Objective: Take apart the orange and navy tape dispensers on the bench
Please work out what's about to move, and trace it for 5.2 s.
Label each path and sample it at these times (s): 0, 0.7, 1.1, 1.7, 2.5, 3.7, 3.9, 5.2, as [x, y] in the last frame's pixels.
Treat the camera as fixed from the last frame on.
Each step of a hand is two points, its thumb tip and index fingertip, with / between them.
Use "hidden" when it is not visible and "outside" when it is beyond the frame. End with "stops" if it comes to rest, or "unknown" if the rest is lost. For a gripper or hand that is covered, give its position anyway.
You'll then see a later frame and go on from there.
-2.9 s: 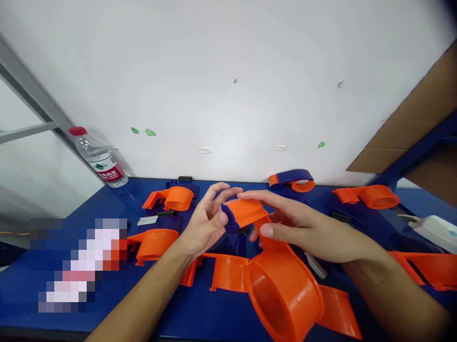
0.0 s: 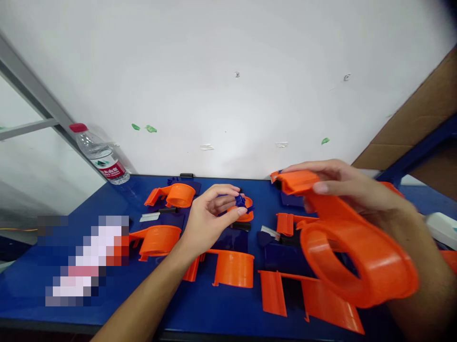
orange tape dispenser body: [343, 230] [402, 224] [391, 227] [338, 237] [268, 237] [336, 219] [374, 216] [347, 233]
small black roller: [279, 184] [322, 173] [309, 181] [277, 193] hidden [258, 194] [280, 192] [276, 197]
serrated metal blade: hidden hidden hidden hidden [256, 186] [313, 165] [348, 157] [311, 183]
left hand: [246, 210]/[238, 199] [288, 191]/[284, 185] unknown
right hand: [305, 190]/[285, 176] [355, 176]/[327, 161] [342, 184]/[311, 169] [302, 201]/[280, 183] [262, 205]/[249, 185] [323, 172]/[306, 169] [367, 162]/[346, 156] [330, 194]/[316, 190]

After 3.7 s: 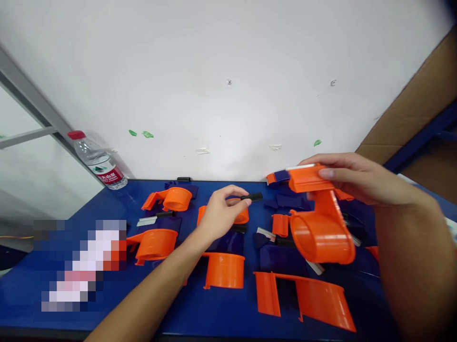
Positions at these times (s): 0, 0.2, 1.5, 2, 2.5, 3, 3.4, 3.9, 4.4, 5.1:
orange tape dispenser body: hidden hidden hidden [295, 248] hidden hidden [442, 199] [384, 187] [350, 198] [325, 188]
small black roller: [251, 197] [273, 193] [268, 198] stops
serrated metal blade: [301, 167] [333, 159] [298, 184] [257, 202] [252, 212] [274, 211] [285, 210] hidden hidden hidden
left hand: [252, 201]/[250, 198] [271, 194]/[272, 192] [280, 185]/[278, 185] [256, 204]/[257, 214] [248, 209]/[249, 221] unknown
right hand: [310, 174]/[295, 171] [349, 163]/[331, 158] [316, 194]/[304, 192] [269, 213]/[263, 213] [313, 175]/[302, 179] [340, 167]/[327, 165] [342, 158]/[328, 160] [316, 165]/[304, 161] [299, 173]/[294, 170] [320, 195]/[309, 184]

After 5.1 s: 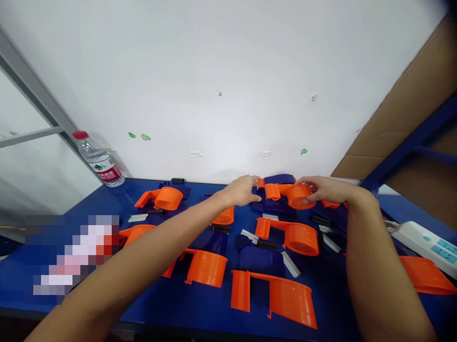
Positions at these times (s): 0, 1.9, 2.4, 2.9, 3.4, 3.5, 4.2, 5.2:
orange tape dispenser body: [295, 195] [271, 208] stops
orange tape dispenser body: [275, 182] [254, 189] [246, 181] [48, 247] [164, 212] [172, 212] [166, 218] [163, 217]
navy curved dispenser cover: [279, 180] [273, 182] [271, 174] [255, 184] [221, 206] [220, 206] [200, 207] [200, 208]
left hand: [260, 201]/[262, 184] [211, 223]/[217, 227] [211, 220]/[217, 216] [197, 236]/[205, 182] [201, 226]/[202, 197] [202, 227]/[202, 198] [201, 238]/[211, 198] [206, 232]/[210, 203]
right hand: [302, 202]/[294, 191] [280, 184]/[279, 182] [277, 180]/[279, 169] unknown

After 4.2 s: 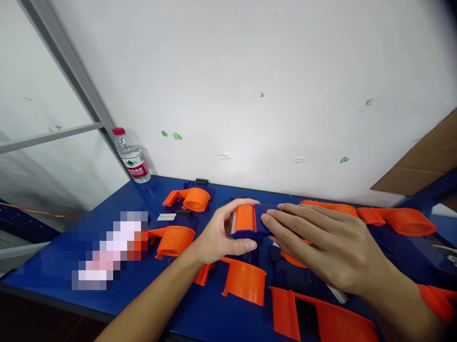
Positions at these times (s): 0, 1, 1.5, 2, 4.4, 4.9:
orange tape dispenser body: [275, 233] [266, 231] [270, 233] [288, 242] [264, 188] [263, 188]
navy curved dispenser cover: [267, 215] [265, 216] [266, 219] [282, 225] hidden hidden
left hand: [260, 250]/[259, 204] [262, 243]/[256, 208] [265, 246]/[260, 210] [259, 249]/[259, 205] [234, 203]/[223, 176] [234, 202]/[223, 176]
right hand: [282, 234]/[267, 223] [279, 233]/[264, 221] [283, 228]/[267, 221] [289, 237]/[265, 211] unknown

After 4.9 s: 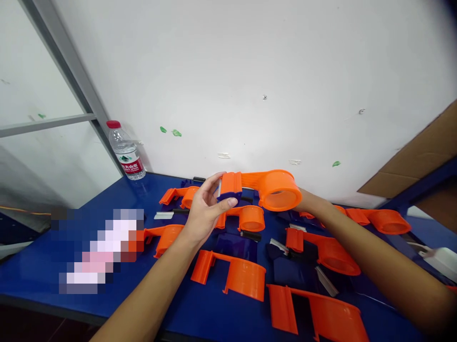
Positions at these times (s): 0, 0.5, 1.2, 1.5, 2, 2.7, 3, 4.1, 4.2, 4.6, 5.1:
orange tape dispenser body: [267, 187] [278, 201] [298, 260] [288, 255] [285, 255] [288, 254] [288, 256] [293, 257] stops
left hand: [239, 200]/[226, 175] [252, 214]/[241, 183] [259, 220]/[256, 199] [258, 223]/[259, 196] [254, 220]/[261, 204] stops

